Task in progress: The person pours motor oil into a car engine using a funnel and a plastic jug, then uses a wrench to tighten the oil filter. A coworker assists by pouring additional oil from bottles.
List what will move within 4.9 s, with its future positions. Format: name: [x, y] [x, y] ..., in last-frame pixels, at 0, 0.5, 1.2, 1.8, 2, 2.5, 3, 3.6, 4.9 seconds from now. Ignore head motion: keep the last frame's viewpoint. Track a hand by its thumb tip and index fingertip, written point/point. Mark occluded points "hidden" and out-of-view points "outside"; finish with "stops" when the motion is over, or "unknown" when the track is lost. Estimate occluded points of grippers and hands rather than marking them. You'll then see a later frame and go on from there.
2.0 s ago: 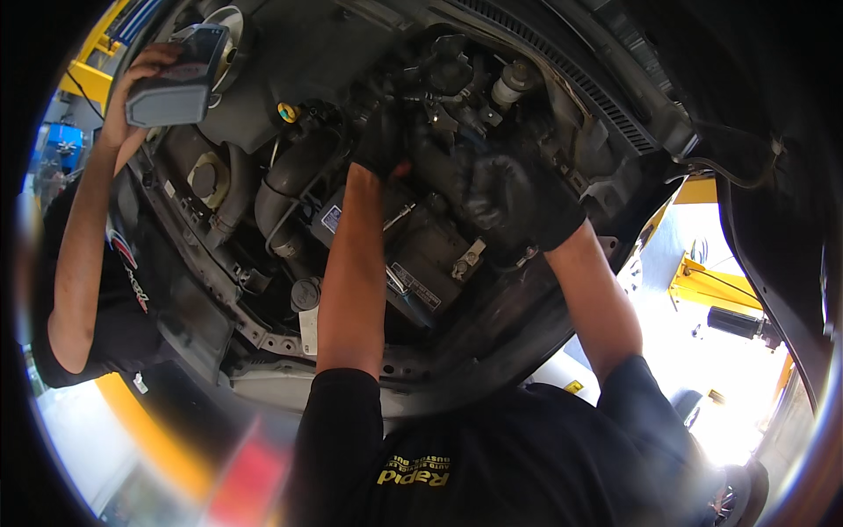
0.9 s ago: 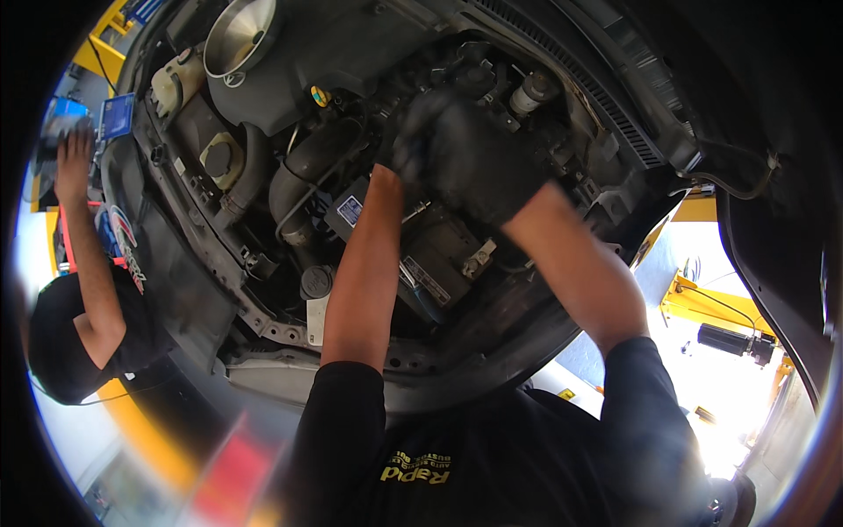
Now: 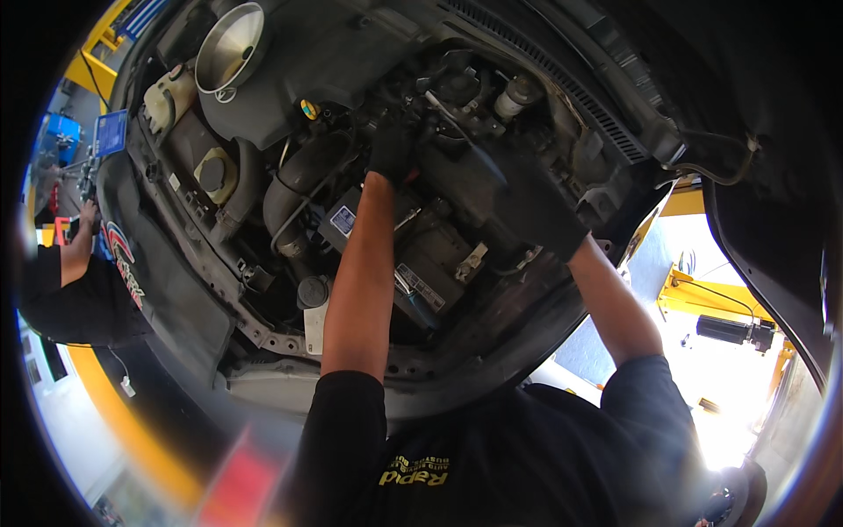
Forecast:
blue-handled pliers: [469, 140] [485, 100] [513, 90] hidden hidden hidden [475, 98] hidden [179, 320]
blue-handled ratchet wrench with extension: [407, 290] [407, 290] [407, 290] [407, 290] [407, 290] [407, 290] [407, 290] [387, 297] [185, 304]
left hand: [423, 127]/[428, 112] [426, 105]/[432, 106] [426, 106]/[427, 94] [417, 119]/[414, 101] [416, 104]/[419, 91] [420, 107]/[407, 86] [421, 110]/[419, 92] [370, 324]/[362, 295] [190, 299]/[182, 305]
right hand: [494, 187]/[486, 149] [511, 124]/[509, 89] [464, 141]/[466, 101] [460, 82]/[457, 68] [479, 94]/[478, 84] [488, 111]/[482, 76] [511, 127]/[513, 95] [400, 365]/[386, 331] [196, 309]/[203, 301]

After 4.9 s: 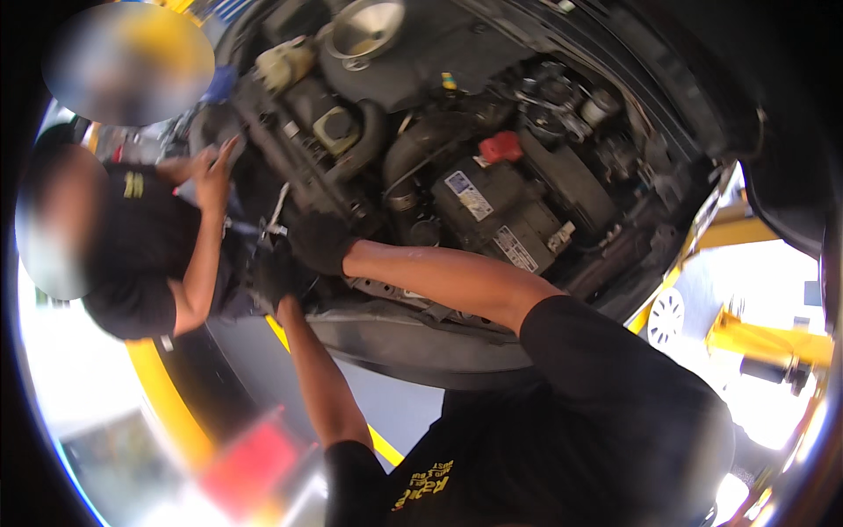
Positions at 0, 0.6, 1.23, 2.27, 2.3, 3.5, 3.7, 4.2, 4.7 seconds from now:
blue-handled pliers: [265, 253] [280, 264] stops
blue-handled ratchet wrench with extension: [285, 231] [301, 238] stops
left hand: [283, 237]/[269, 243] [520, 102]/[510, 103] [517, 96]/[523, 97] [511, 82]/[501, 76] [510, 79]/[501, 75] [509, 66]/[502, 62] [513, 64]/[502, 61] [514, 44]/[509, 49] [495, 48]/[488, 38]
right hand: [296, 237]/[303, 233] [538, 111]/[534, 94] [532, 105]/[527, 96] [560, 81]/[560, 74] [557, 81]/[557, 75] [520, 84]/[523, 84] [520, 80]/[520, 79] [546, 63]/[557, 67] [528, 58]/[539, 68]

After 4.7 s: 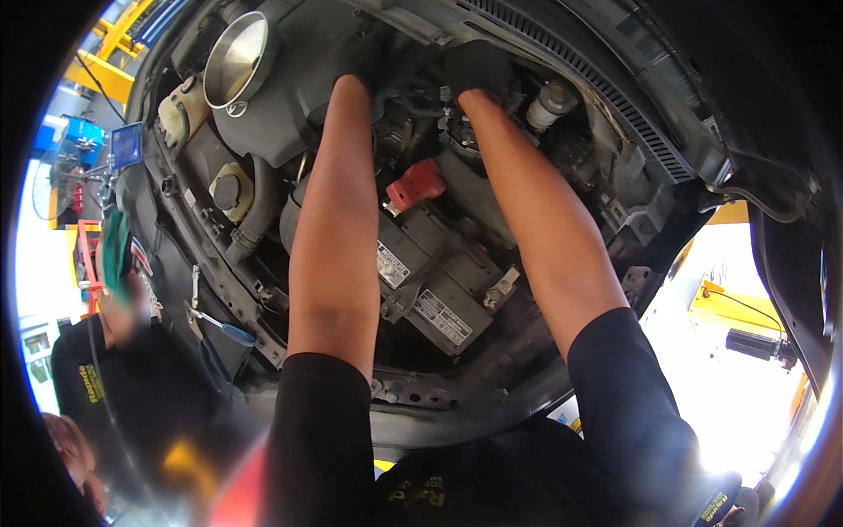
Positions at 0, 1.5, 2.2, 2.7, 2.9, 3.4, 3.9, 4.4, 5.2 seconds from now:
blue-handled pliers: [208, 352] [208, 352] [208, 352] [208, 352] [208, 352] hidden hidden hidden [243, 444]
left hand: [399, 42]/[392, 30] [363, 395]/[365, 380] [501, 102]/[493, 88] [498, 102]/[488, 90] [494, 105]/[491, 94] [491, 106]/[492, 92] [438, 289]/[432, 267] [297, 437]/[299, 428] [294, 467]/[265, 464]
right hand: [444, 48]/[462, 58] [514, 104]/[515, 112] [517, 119]/[513, 129] [505, 95]/[508, 102] [502, 95]/[506, 107] [505, 81]/[515, 89] [431, 189]/[436, 166] [249, 404]/[227, 384] [261, 432]/[249, 400]

